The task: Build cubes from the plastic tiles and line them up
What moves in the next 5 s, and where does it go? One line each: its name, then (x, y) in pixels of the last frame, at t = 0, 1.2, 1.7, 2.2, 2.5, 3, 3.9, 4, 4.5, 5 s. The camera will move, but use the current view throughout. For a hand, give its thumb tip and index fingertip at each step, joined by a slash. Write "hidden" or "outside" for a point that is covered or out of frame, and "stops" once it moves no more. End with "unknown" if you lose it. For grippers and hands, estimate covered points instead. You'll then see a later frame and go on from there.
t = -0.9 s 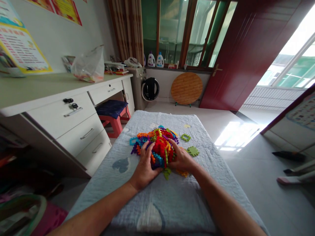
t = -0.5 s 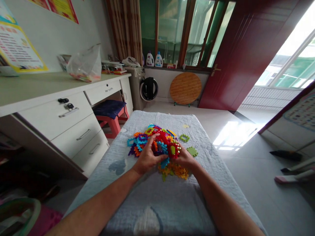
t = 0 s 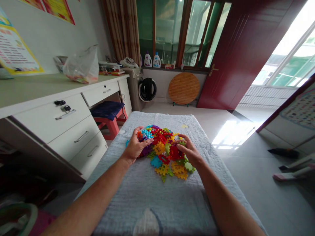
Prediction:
pile of colorful plastic tiles: (161, 149) (161, 151) (158, 156) (159, 156) (160, 159) (160, 162) (161, 164) stops
left hand: (153, 139)/(144, 128) (156, 132)/(153, 128) (156, 142)/(158, 133) (156, 126)/(156, 127) (165, 134)/(163, 131) (168, 141)/(169, 138) (145, 140)/(144, 135) (148, 139)/(148, 134) (151, 151)/(154, 140) (144, 192)/(148, 158)
right hand: (177, 145)/(178, 136) (164, 150)/(164, 143) (162, 155)/(159, 144) (174, 144)/(172, 143) (179, 143)/(181, 136) (175, 148)/(174, 139) (167, 134)/(167, 136) (166, 135)/(165, 140) (180, 139)/(178, 136) (193, 190)/(186, 154)

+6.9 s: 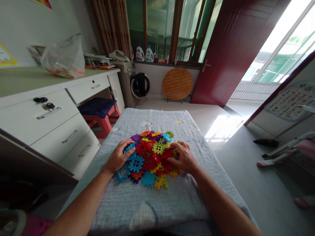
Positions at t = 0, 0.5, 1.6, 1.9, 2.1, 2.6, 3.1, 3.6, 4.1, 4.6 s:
red window tile: hidden hidden (185, 162) (189, 160) (195, 143) (192, 144) (188, 126) (187, 125) stops
right hand: (168, 160)/(169, 148) (178, 156)/(173, 143) (186, 167)/(187, 156) (189, 166)/(189, 158) (192, 146)/(195, 142) (190, 148)/(191, 143) (187, 128)/(192, 128) (185, 126)/(192, 125) stops

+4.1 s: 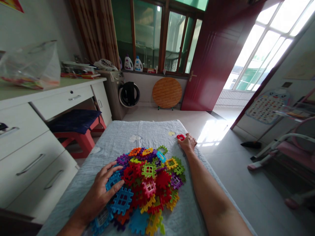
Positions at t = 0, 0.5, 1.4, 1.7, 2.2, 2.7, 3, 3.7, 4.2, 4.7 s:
light blue window tile: (161, 157) (161, 157) (161, 157) (161, 157) (161, 157) (170, 152) (172, 155) (169, 155) (171, 160) hidden
right hand: (179, 139)/(186, 136) (178, 138)/(184, 136) (179, 138)/(185, 137) (179, 139)/(185, 137) (166, 156)/(164, 150) (172, 152)/(171, 157) (172, 157)/(171, 153) (169, 166)/(165, 149) (169, 161)/(166, 157) (167, 189)/(160, 180)

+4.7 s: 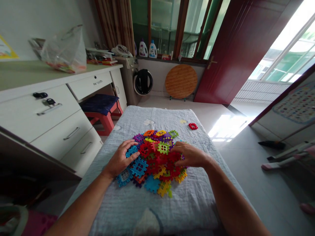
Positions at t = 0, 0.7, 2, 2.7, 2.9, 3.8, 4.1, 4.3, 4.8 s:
solid red tiles: (174, 157) (174, 155) (192, 134) (190, 135) (190, 135) (192, 134) (191, 136) (191, 135) (185, 124)
right hand: (176, 165)/(171, 157) (177, 162)/(170, 155) (189, 138)/(192, 130) (188, 138)/(191, 130) (188, 138)/(190, 131) (192, 136)/(194, 131) (190, 140)/(191, 133) (189, 139)/(192, 133) (183, 126)/(188, 123)

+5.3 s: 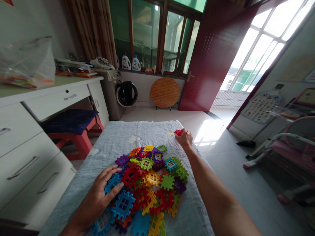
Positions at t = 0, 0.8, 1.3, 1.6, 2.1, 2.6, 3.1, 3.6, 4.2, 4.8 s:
right hand: (177, 135)/(181, 132) (179, 138)/(184, 134) (181, 137)/(186, 134) (181, 137)/(186, 133) (180, 138)/(186, 133) (185, 134)/(190, 132) (180, 139)/(185, 131) (180, 138)/(186, 131) (179, 137)/(184, 131) (184, 144)/(177, 132)

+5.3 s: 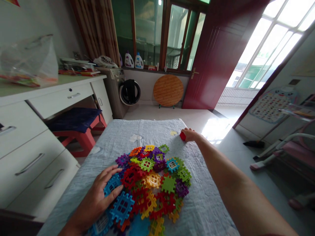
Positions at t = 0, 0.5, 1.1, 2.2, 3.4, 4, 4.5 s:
pile of colorful plastic tiles: (142, 187) (142, 187) (142, 187) (147, 193) stops
solid green tile: hidden hidden hidden hidden (179, 163) (182, 156) (187, 156)
left hand: (120, 185)/(121, 170) (120, 184)/(121, 170) (122, 187)/(126, 171) (155, 157)/(165, 147) (157, 161)/(163, 150) (109, 162)/(109, 159) (114, 165)/(115, 162)
right hand: (186, 142)/(181, 135) (182, 140)/(178, 128) (172, 161)/(164, 157) (171, 158)/(171, 158) (182, 163)/(181, 162) (184, 154)/(185, 154) (185, 162)/(187, 154)

